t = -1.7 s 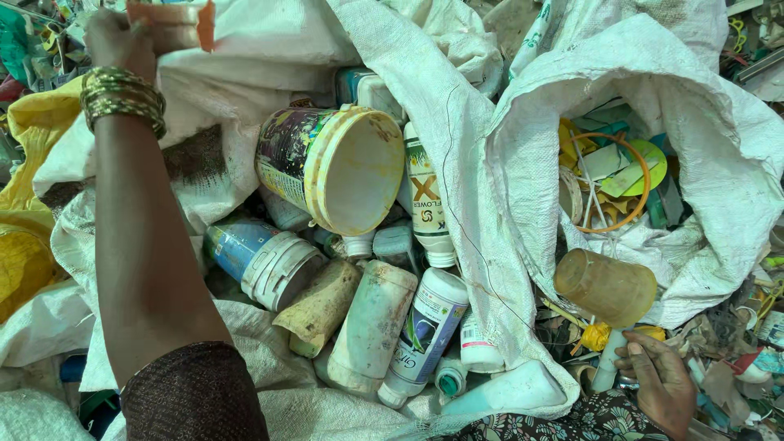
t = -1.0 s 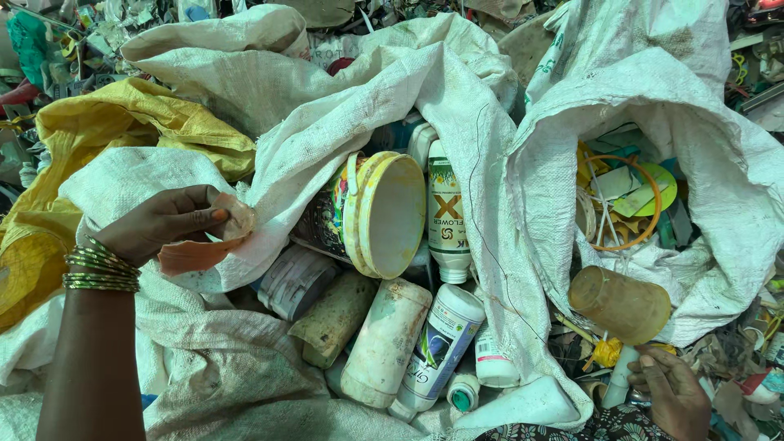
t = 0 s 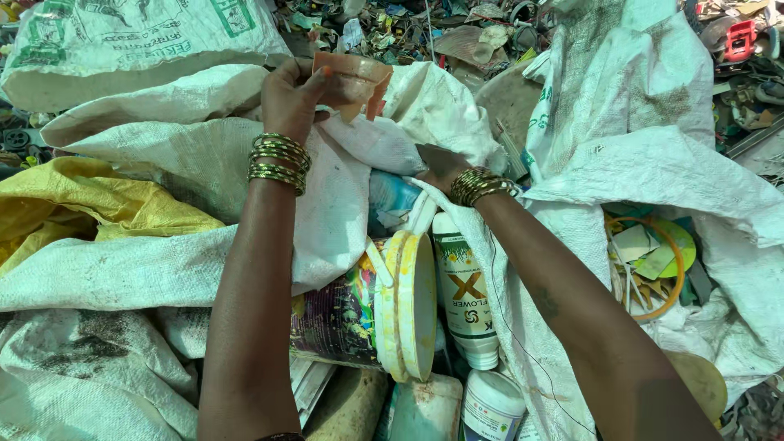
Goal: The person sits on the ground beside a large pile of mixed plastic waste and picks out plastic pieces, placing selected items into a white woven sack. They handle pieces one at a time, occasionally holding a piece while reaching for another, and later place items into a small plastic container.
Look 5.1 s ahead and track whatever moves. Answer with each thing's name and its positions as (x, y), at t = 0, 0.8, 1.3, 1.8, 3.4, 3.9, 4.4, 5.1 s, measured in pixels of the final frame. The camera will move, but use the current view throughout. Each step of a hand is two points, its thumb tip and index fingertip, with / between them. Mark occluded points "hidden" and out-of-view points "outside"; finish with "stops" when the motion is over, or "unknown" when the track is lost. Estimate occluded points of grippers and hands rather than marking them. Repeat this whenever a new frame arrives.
white woven sack of red and pink plastics: (435, 110) (397, 121) (384, 118) (418, 68) hidden hidden hidden hidden
white woven sack of bottles: (392, 178) (391, 215) (392, 201) (392, 201) hidden hidden hidden hidden
left hand: (328, 68)/(325, 73) (326, 179)/(300, 169) (323, 175)/(275, 158) (325, 163)/(282, 138) (433, 226)/(455, 194) outside/(748, 433) (668, 419)/(681, 400) (679, 429)/(695, 409)
right hand: (406, 178)/(405, 147) (418, 239)/(415, 223) (431, 142)/(464, 119) outside outside outside outside outside

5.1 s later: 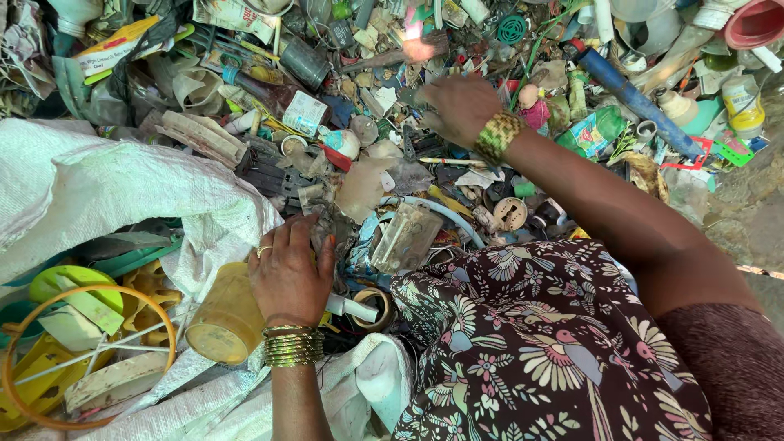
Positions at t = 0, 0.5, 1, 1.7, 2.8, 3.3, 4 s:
left hand: (328, 238)/(310, 215) (321, 246)/(304, 226) (322, 245)/(305, 225) (335, 212)/(315, 184) (308, 178)/(317, 164) (317, 179)/(322, 164) (295, 183)/(322, 164)
right hand: (426, 122)/(425, 103) (506, 190)/(489, 162) (432, 101)/(439, 98) (393, 122)/(363, 57) (382, 64)/(374, 57) (468, 137)/(465, 124) (435, 112)/(447, 78)

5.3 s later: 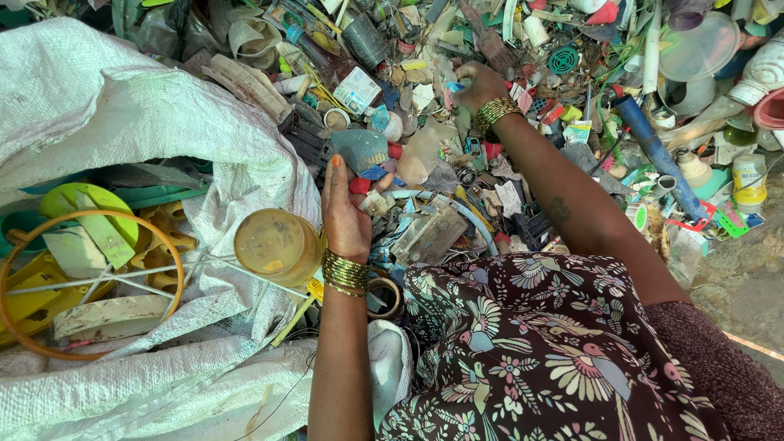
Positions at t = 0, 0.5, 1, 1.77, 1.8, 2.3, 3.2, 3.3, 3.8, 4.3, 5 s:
bunch of flat plastic scraps: (360, 154) (358, 148) (359, 149) (353, 154) (353, 155) (362, 156) (352, 166) (351, 166) (348, 164) (351, 174) (352, 176)
cream plastic shards: hidden (409, 129) (372, 183) (355, 169) (355, 170) (364, 166) (356, 178) (356, 178) (351, 176) (354, 193) (353, 197)
pale green plastic fragment: hidden hidden hidden hidden hidden hidden (466, 100) (471, 100) (417, 123) (363, 165) (364, 170)
left hand: (336, 159)/(357, 146) (324, 158)/(356, 141) (350, 156)/(358, 142) (331, 160)/(349, 140) (327, 161)/(347, 140) (356, 161)/(359, 146) (346, 170)/(346, 149) (345, 169)/(345, 149) (322, 168)/(341, 146) (328, 169)/(333, 146) (325, 171)/(333, 150)
right hand: (445, 98)/(455, 72) (412, 141)/(405, 103) (394, 210)/(392, 179) (382, 155)/(377, 116) (383, 152)/(376, 114) (475, 85)/(473, 69) (456, 111)/(461, 71) (453, 112)/(462, 74) (399, 148)/(396, 101) (536, 65)/(533, 58) (513, 132)/(508, 123)

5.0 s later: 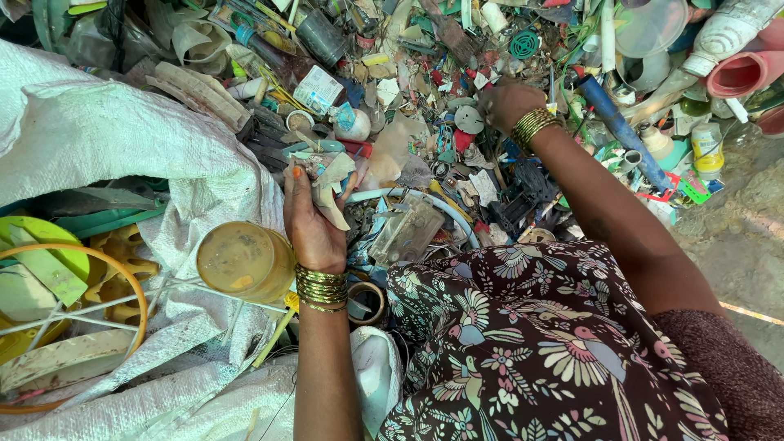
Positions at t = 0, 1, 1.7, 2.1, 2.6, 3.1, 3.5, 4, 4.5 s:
bunch of flat plastic scraps: (325, 176) (333, 176) (328, 175) (328, 174) (328, 175) (329, 175) (322, 175) (321, 176) (308, 182)
pale yellow plastic fragment: hidden hidden hidden hidden hidden (469, 103) (410, 88) (320, 171) (303, 173)
left hand: (296, 174)/(303, 151) (305, 174)/(308, 148) (304, 173)/(309, 153) (304, 172)/(313, 153) (295, 173)/(313, 152) (298, 173)/(311, 153) (286, 174)/(309, 147) (311, 174)/(304, 154) (290, 178)/(282, 161)
right hand: (485, 119)/(479, 111) (476, 117)/(474, 98) (453, 120)/(459, 116) (467, 153)/(474, 130) (487, 129)/(486, 107) (462, 110)/(471, 87) (420, 98)/(422, 77) (315, 72)/(316, 40) (371, 189)/(352, 130)

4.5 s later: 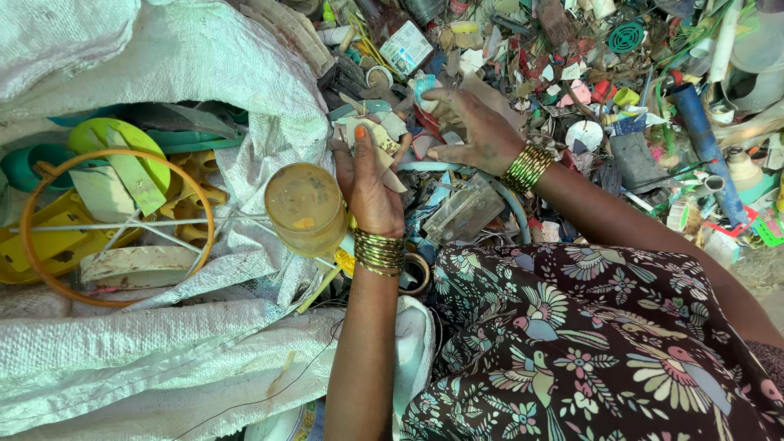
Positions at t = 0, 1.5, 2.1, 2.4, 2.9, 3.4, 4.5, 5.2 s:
blue plastic strip: hidden (343, 113) (344, 114) (340, 115) (339, 113) (340, 127) stops
white plastic shard: hidden hidden hidden hidden (441, 116) (395, 156) (400, 157) (401, 161)
left hand: (360, 135)/(353, 116) (363, 125)/(366, 108) (371, 127)/(365, 109) (366, 127)/(366, 112) (355, 132)/(373, 112) (375, 136)/(360, 111) (379, 136)/(366, 111) (380, 138)/(371, 114)
right hand: (432, 162)/(426, 97) (426, 151)/(405, 88) (444, 158)/(437, 137) (446, 162)/(436, 144) (444, 113)/(448, 85) unknown

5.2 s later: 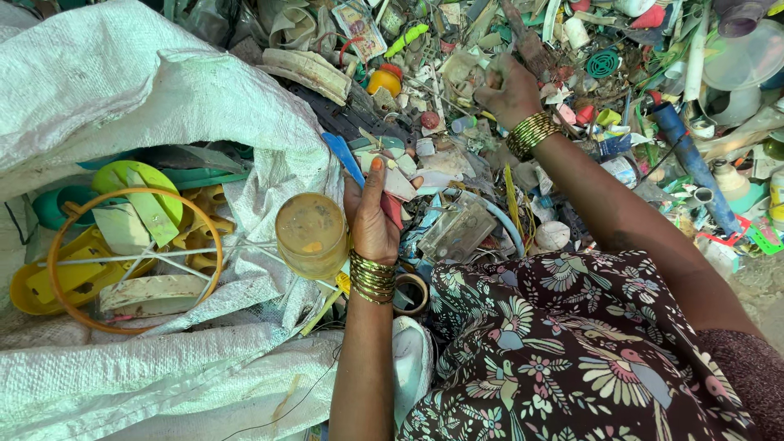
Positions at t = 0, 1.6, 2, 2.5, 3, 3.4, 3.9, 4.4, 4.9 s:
bunch of flat plastic scraps: (380, 176) (384, 176) (383, 178) (398, 160) (410, 92) (380, 162) (294, 231) outside hidden
blue plastic strip: (344, 158) (347, 157) (346, 159) (363, 143) (377, 78) (337, 142) (244, 232) outside hidden
white plastic shard: (398, 184) (401, 185) (400, 185) (417, 165) (412, 171) (407, 177) (324, 242) hidden hidden
small plastic caps: hidden (535, 94) (477, 88) (476, 80) (476, 72) (476, 64) (466, 77) (435, 31) (158, 103)
left hand: (377, 163)/(368, 142) (380, 165)/(371, 144) (380, 166)/(372, 143) (393, 159)/(379, 138) (408, 85)/(427, 86) (374, 156)/(377, 129) (276, 232)/(278, 197) outside outside
right hand: (470, 96)/(491, 82) (525, 72)/(526, 77) (445, 84)/(453, 53) (481, 104)/(475, 83) (484, 39)/(489, 40) (461, 54)/(458, 60) (443, 59)/(443, 68) outside/(404, 7) (189, 124)/(186, 104)

